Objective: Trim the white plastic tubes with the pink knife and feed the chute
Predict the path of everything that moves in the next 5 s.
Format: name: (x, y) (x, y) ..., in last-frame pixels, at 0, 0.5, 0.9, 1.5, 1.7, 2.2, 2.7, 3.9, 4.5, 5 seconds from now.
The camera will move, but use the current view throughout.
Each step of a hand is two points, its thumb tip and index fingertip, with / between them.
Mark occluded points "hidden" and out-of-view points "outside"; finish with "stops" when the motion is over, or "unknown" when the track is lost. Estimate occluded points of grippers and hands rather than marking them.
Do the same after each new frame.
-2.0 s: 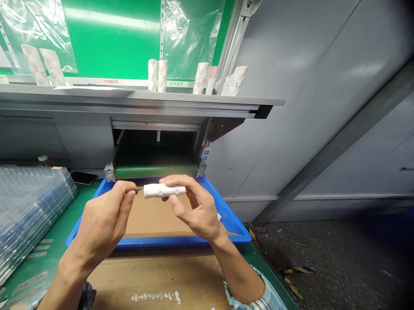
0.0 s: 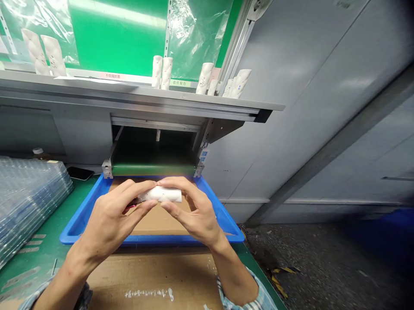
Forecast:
white plastic tube: (161, 195) (159, 192) (159, 193) (158, 193) (158, 194) (155, 194) (155, 200) (156, 201) (154, 200) (155, 205)
left hand: (150, 198)/(154, 187) (150, 197)/(148, 185) (148, 196)/(150, 187) (147, 196)/(147, 185) (149, 196)/(148, 189) (139, 190)/(136, 203) (155, 204)/(140, 206) (155, 206)/(142, 210) (160, 208)/(146, 195) (160, 213)/(140, 208)
right hand: (161, 204)/(160, 184) (160, 202)/(162, 177) (160, 202)/(160, 179) (158, 202)/(159, 178) (157, 202)/(155, 184) (155, 201)/(150, 190) (156, 206)/(150, 193) (157, 202)/(153, 191) (150, 212)/(150, 193) (154, 215)/(145, 195)

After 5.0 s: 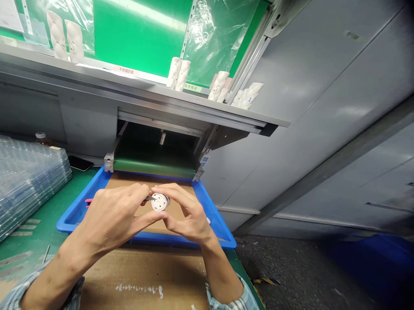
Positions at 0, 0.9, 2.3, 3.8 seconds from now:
pink knife: (139, 200) (132, 205) hidden (150, 200)
white plastic tube: (160, 201) (161, 200) (163, 194) (166, 190)
left hand: (165, 209)/(143, 203) (162, 209)/(150, 206) (148, 197)/(162, 183) (156, 203)/(154, 204)
right hand: (157, 212)/(152, 191) (158, 208)/(159, 190) (164, 198)/(162, 185) (168, 193)/(168, 189)

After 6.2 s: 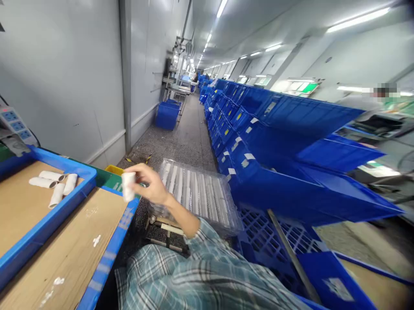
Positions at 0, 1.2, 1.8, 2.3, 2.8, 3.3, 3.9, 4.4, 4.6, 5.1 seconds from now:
right hand: (123, 186)/(123, 172) outside outside unknown

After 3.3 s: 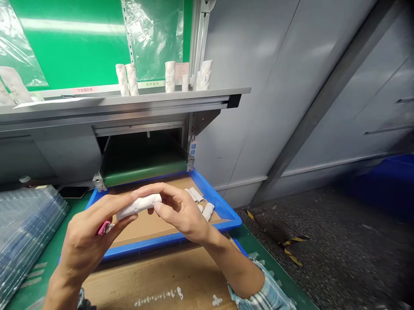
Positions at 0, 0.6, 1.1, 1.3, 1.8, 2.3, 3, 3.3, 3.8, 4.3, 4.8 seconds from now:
pink knife: (104, 228) (110, 215) (114, 217) (116, 217) (114, 219) (115, 218) (122, 216) (123, 210) (121, 213) (124, 218) (120, 221)
white plastic tube: (139, 206) (135, 203) (130, 202) (128, 206) (128, 209) (130, 208) (109, 208) (112, 214) (115, 218) (117, 224) (117, 226)
left hand: (131, 215)/(135, 199) (133, 212)/(127, 189) (130, 210)/(131, 191) (139, 212)/(134, 193) (138, 213)/(135, 195) (139, 213)/(136, 194) (138, 211)/(132, 204) (139, 213)/(131, 204) (138, 217)/(126, 215) (144, 219)/(127, 221) (140, 225)/(125, 226)
right hand: (151, 207)/(138, 197) (144, 210)/(140, 193) (150, 204)/(145, 194) (148, 207)/(141, 198) (146, 211)/(139, 201) (147, 210)/(141, 199) (140, 212)/(131, 196) (142, 213)/(132, 197) (150, 217)/(126, 205) (142, 226)/(125, 205) (146, 226)/(124, 204)

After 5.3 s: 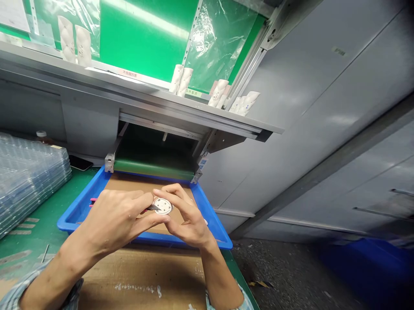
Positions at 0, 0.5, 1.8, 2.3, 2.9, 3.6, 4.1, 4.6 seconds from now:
pink knife: (142, 206) (145, 204) (146, 203) (148, 204) (144, 209) (149, 206) (154, 192) hidden
white plastic tube: (163, 206) (162, 208) (164, 203) (166, 206) (166, 205) (163, 198) (168, 195) (168, 195)
left hand: (167, 213)/(146, 213) (167, 211)/(148, 209) (164, 209)/(140, 210) (164, 211)/(143, 214) (165, 213)/(146, 219) (163, 207)/(147, 212) (153, 196)/(161, 177) (152, 201)/(166, 184)
right hand: (160, 216)/(152, 191) (168, 214)/(150, 193) (161, 210)/(162, 195) (161, 206)/(169, 197) (164, 204)/(172, 200) (157, 208)/(164, 189) (163, 201)/(168, 184) (165, 200)/(169, 188)

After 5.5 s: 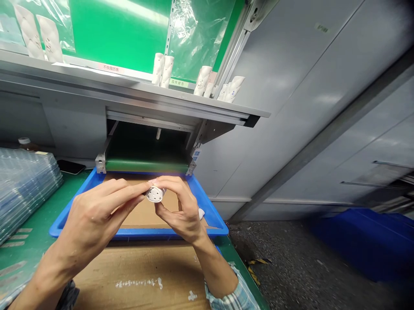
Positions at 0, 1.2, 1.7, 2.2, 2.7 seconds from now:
pink knife: hidden (119, 201) (135, 191) (135, 195) (137, 200)
left hand: (137, 198)/(152, 186) (142, 194)/(137, 180) (153, 198)/(133, 200) (152, 198)/(131, 203) (151, 201)/(132, 212)
right hand: (156, 197)/(153, 187) (159, 194)/(153, 168) (149, 196)/(152, 182) (149, 199)/(149, 183) (151, 196)/(152, 179)

